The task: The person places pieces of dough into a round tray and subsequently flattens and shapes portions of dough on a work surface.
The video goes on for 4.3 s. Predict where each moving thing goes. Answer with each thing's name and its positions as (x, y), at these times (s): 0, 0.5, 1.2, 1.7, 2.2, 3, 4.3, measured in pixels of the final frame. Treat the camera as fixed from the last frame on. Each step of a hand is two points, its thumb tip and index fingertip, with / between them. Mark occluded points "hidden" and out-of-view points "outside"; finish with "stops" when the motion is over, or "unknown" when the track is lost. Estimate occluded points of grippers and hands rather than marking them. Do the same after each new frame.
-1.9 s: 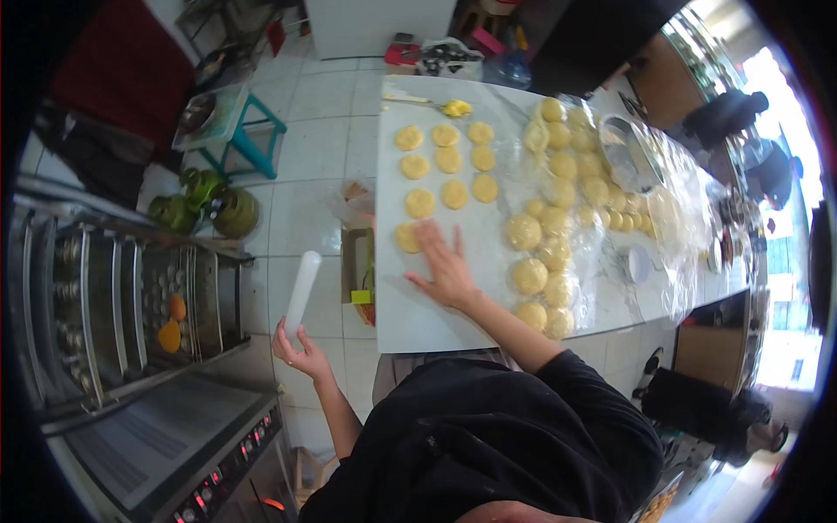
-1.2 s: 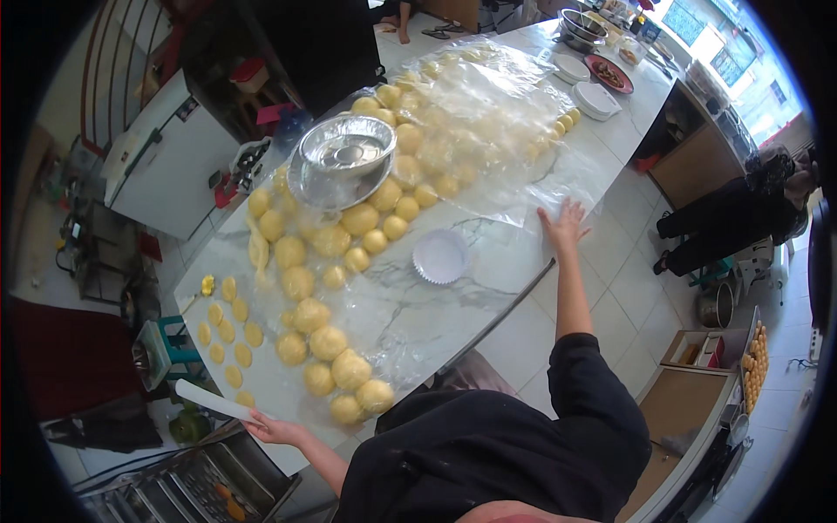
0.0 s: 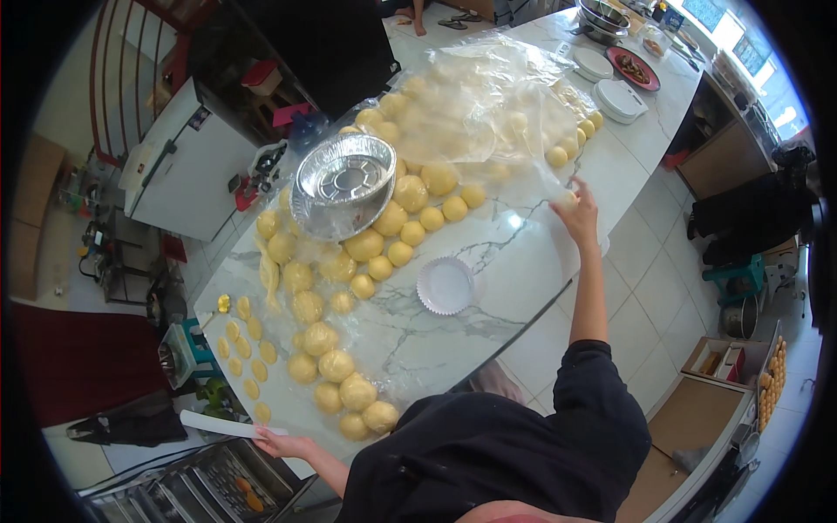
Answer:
white rolling pin: (230, 426) (238, 442) (241, 441) (306, 440) (304, 433) (297, 457) (228, 439)
clear plastic sheet: (494, 118) (497, 126) (418, 212) (418, 212) (418, 212) (418, 212) (499, 128)
small yellow dough piece: (570, 199) (603, 223) (381, 373) (303, 444) (302, 438) (278, 421) (275, 401)
left hand: (257, 425)/(252, 421) (263, 442)/(260, 437) (262, 452)/(259, 450) (304, 453)/(290, 443) (295, 428)/(269, 416) (296, 470)/(286, 470) (254, 434)/(255, 426)
right hand: (558, 209)/(570, 187) (590, 222)/(602, 219) (383, 384)/(380, 346) (325, 436)/(306, 423) (306, 417)/(291, 395) (287, 416)/(273, 404) (560, 164)/(559, 156)

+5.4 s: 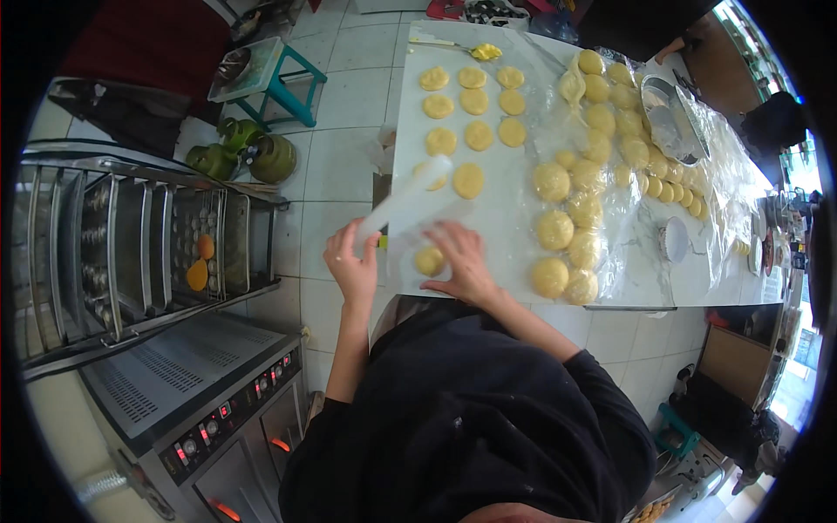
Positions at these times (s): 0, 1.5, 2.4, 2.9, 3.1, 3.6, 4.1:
white rolling pin: (399, 201) (328, 244) (314, 196) (364, 199) (401, 176) (333, 197) (442, 224)
small yellow dough piece: (429, 260) (474, 199) (498, 178) stops
small yellow dough piece: hidden hidden hidden (722, 245) (724, 247) (726, 276) (447, 265)
left hand: (371, 230)/(358, 219) (308, 267)/(298, 258) (348, 214)/(340, 216) (400, 213)/(381, 217) (430, 196)/(412, 199) (369, 227)/(362, 220) (405, 254)/(402, 234)
right hand: (431, 270)/(431, 237) (491, 198)/(493, 170) (732, 257)/(727, 227) (723, 252)/(720, 251) (722, 245)/(730, 246) (718, 281)/(726, 272) (455, 264)/(462, 232)

